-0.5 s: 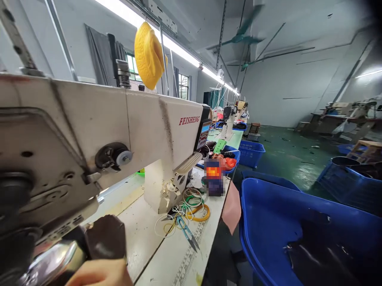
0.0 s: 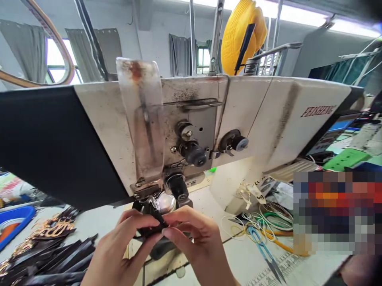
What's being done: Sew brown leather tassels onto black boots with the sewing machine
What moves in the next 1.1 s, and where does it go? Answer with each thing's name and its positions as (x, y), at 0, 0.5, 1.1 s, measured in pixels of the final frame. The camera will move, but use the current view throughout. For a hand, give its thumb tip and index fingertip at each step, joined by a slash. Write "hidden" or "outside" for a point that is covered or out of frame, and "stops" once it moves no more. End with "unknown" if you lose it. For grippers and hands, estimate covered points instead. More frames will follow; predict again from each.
left hand: (156, 233)/(154, 223) (157, 235)/(157, 232) (151, 238)/(161, 247)
right hand: (164, 230)/(163, 222) (164, 233)/(166, 225) (165, 238)/(171, 236)

